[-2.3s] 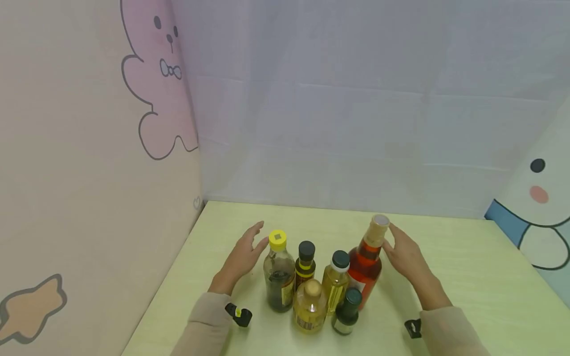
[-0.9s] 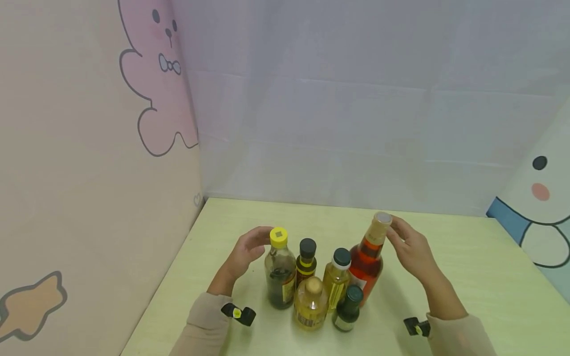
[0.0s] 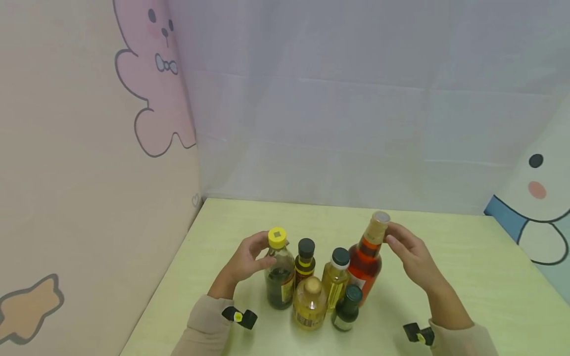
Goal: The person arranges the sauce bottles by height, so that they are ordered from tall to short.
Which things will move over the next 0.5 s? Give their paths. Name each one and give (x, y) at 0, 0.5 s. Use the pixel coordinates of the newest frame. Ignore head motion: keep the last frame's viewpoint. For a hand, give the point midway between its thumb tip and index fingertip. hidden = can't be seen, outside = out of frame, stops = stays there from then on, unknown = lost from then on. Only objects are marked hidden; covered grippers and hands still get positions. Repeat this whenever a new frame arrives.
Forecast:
right hand: (383, 232) (372, 240)

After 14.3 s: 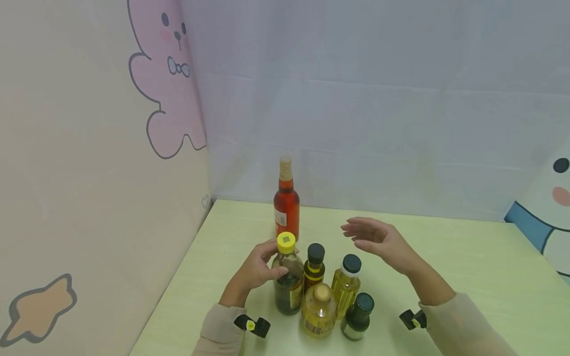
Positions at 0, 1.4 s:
right hand: (350, 233) (357, 264)

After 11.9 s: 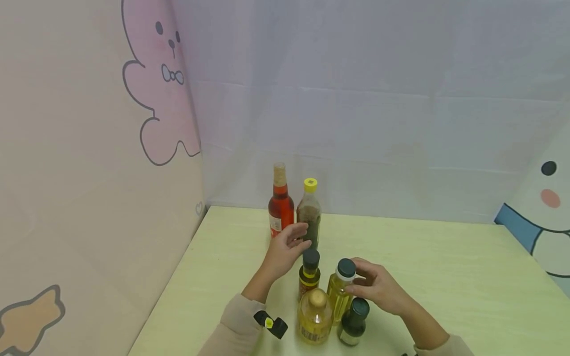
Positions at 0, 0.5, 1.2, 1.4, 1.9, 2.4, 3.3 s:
left hand: (307, 234) (306, 242) (305, 254) (306, 259) (312, 267) stops

